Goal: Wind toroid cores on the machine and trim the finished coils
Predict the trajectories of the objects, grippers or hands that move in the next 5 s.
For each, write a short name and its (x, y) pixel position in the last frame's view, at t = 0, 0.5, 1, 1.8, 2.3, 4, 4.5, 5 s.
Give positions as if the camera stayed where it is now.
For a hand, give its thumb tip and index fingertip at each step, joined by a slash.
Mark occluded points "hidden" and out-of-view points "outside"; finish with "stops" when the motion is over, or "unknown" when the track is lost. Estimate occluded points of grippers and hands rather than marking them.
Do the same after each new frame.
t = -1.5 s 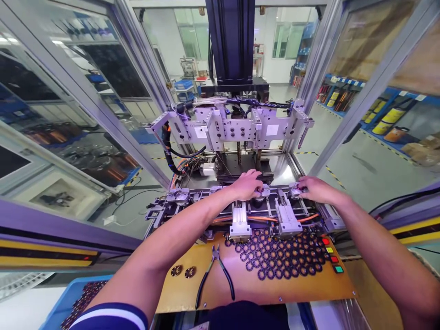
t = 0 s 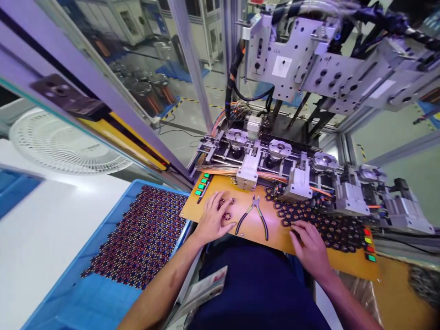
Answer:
bare black toroid core: hidden (285, 222) (257, 223) (236, 134) stops
bare black toroid core: hidden hidden hidden hidden hidden hidden (282, 211) (280, 221)
left hand: (233, 223)/(232, 200) (232, 217)/(226, 198) (268, 239)/(266, 215) (221, 205)/(213, 192) (222, 205)/(214, 192) unknown
right hand: (293, 233)/(287, 229) (285, 226)/(278, 225) (264, 228)/(256, 229) (237, 133)/(234, 136) (237, 134)/(235, 138) (282, 194)/(263, 183) (288, 218)/(275, 210) (284, 226)/(276, 224)

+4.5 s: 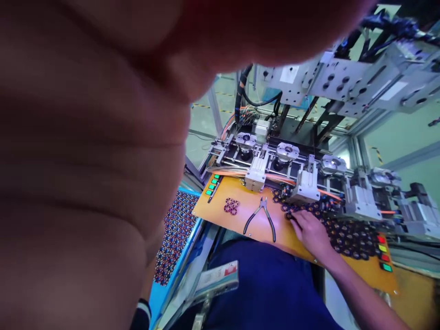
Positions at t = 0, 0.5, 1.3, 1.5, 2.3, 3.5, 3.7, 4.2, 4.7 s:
bare black toroid core: (289, 215) (287, 224) (279, 207) (295, 149) (287, 150) stops
right hand: (295, 223)/(282, 214) (291, 230)/(283, 227) (286, 207)/(278, 209) (295, 155)/(290, 158) (289, 153)/(287, 157) (321, 241)/(320, 224) (324, 254)/(324, 237) (321, 251)/(315, 237) (311, 245)/(302, 240)

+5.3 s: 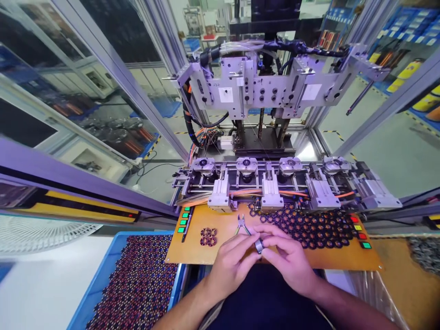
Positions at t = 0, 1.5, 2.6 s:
bare black toroid core: (259, 246) (290, 163) (293, 162)
left hand: (259, 255)/(263, 236) (234, 243)/(234, 234) (240, 257)/(239, 247)
right hand: (263, 251)/(259, 254) (303, 172)/(288, 168) (322, 222)/(311, 212)

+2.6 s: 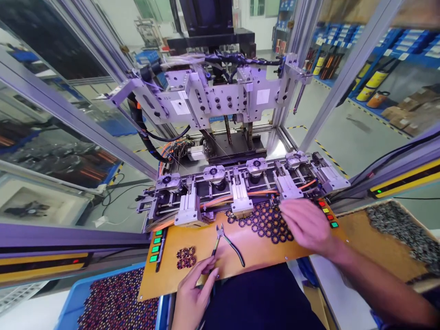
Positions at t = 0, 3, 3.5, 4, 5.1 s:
right hand: (285, 215)/(273, 209) (306, 169)/(287, 162) (246, 265)/(235, 258) (277, 169)/(256, 165) (335, 221)/(335, 227)

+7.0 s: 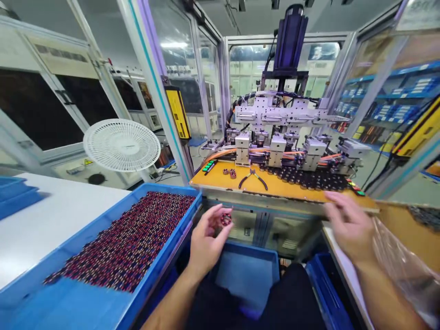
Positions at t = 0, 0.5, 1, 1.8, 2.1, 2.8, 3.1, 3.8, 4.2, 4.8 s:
wound coil with red wire: (225, 219) outside (251, 316) (256, 292) (255, 295) (258, 313) outside (264, 323) (263, 326) (259, 327)
left hand: (231, 224)/(221, 205) outside/(238, 307) (255, 323)/(241, 285) (255, 306)/(246, 270) (255, 308)/(257, 286) outside/(262, 304) outside/(270, 318) outside/(267, 312) outside/(266, 314) outside/(264, 318)
right hand: (329, 201)/(326, 196) outside outside (265, 289)/(273, 306) (266, 295)/(270, 303) (264, 310)/(276, 316) (267, 328)/(261, 306) (269, 315)/(272, 323) (270, 322)/outside outside

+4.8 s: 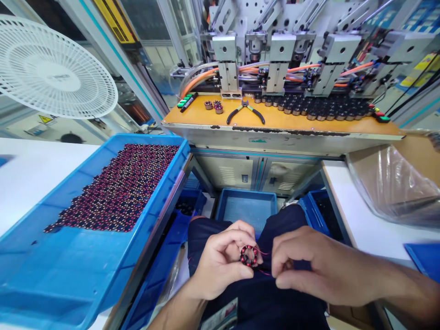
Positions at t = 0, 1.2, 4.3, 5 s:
right hand: (272, 272)/(277, 280) (269, 254)/(264, 259) unknown

